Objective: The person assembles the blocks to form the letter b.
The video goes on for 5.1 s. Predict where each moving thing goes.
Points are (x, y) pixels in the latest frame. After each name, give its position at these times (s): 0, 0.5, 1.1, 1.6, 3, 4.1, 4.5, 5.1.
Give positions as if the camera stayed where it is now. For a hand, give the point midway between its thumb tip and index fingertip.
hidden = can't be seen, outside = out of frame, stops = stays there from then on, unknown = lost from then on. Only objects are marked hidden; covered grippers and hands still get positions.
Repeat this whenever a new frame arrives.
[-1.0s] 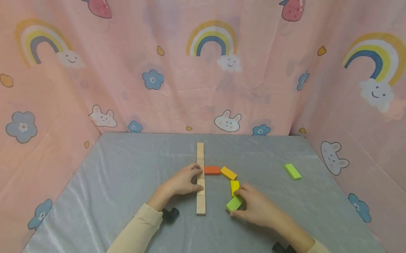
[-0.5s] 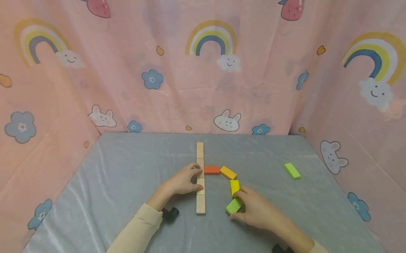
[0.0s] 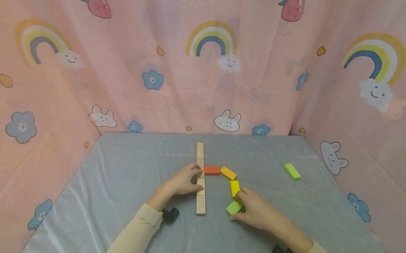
light green block: (292, 171) (292, 171) (292, 171) (292, 171) (291, 170) (290, 172) (281, 172) (266, 175)
right hand: (241, 210) (242, 207) (249, 200) (263, 188) (297, 168) (300, 173) (292, 173) (276, 175)

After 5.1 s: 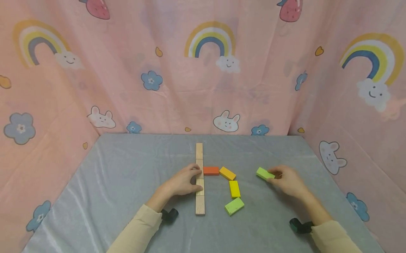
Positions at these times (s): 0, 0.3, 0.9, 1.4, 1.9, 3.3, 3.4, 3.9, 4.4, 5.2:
light green block: (265, 175) (258, 176) (246, 179) (238, 184) (229, 191) (215, 208) stops
left hand: (211, 179) (211, 179) (212, 179) (211, 181) (211, 185) (212, 188) unknown
right hand: (275, 175) (268, 176) (256, 180) (248, 184) (239, 191) (225, 209) (225, 209) (225, 211) (227, 209) (245, 206)

